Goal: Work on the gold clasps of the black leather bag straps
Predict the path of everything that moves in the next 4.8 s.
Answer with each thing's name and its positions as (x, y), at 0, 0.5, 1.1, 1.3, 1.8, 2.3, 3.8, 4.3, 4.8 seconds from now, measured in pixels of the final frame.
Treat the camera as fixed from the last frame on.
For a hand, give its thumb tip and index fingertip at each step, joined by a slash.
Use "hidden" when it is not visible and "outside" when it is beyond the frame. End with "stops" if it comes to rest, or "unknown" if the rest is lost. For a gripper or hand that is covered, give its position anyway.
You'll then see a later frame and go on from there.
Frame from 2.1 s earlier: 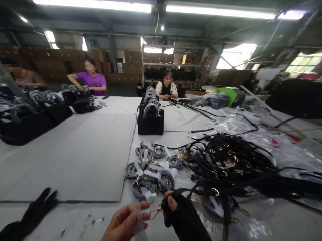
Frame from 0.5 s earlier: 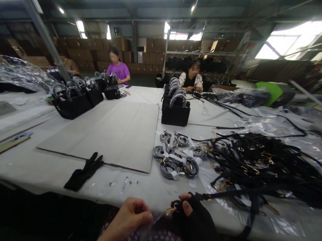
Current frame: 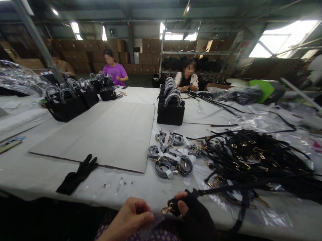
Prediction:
black leather strap with gold clasps: (199, 193) (193, 197) (198, 191) (199, 190) (187, 195) (188, 198) (291, 183) (299, 183) (262, 181)
clear plastic strap sleeve: (152, 224) (152, 225) (152, 225) (153, 224) (163, 230) (163, 223) (241, 204) (253, 198) (236, 188)
right hand: (177, 198)/(173, 198) (174, 205)/(169, 204) (182, 195)/(178, 197) (180, 196)/(177, 199) (175, 203)/(170, 197) (202, 187)/(198, 186) unknown

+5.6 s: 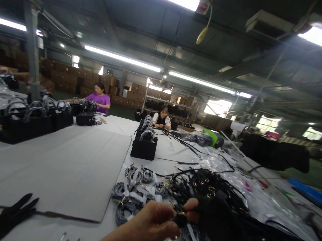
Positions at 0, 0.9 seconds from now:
black leather strap with gold clasps: (181, 217) (183, 225)
clear plastic strap sleeve: (176, 222) outside
left hand: (182, 227)/(178, 233) (176, 232)/outside
right hand: (188, 206)/(185, 203) (193, 210)/(192, 209)

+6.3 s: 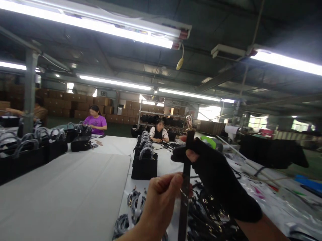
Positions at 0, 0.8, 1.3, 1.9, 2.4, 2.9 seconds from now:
black leather strap with gold clasps: (187, 177) (171, 190) (164, 210) outside (158, 223) (147, 203)
clear plastic strap sleeve: (184, 208) (176, 209) (171, 218) outside (158, 230) (149, 206)
left hand: (182, 173)/(190, 182) (178, 185)/(175, 200) (161, 182)/(171, 196) (159, 236)/outside (152, 173)/(162, 176) (138, 164)/(144, 154)
right hand: (184, 150)/(181, 139) (179, 208)/(176, 192) (177, 208)/(177, 194) (216, 236)/(204, 228) outside unknown

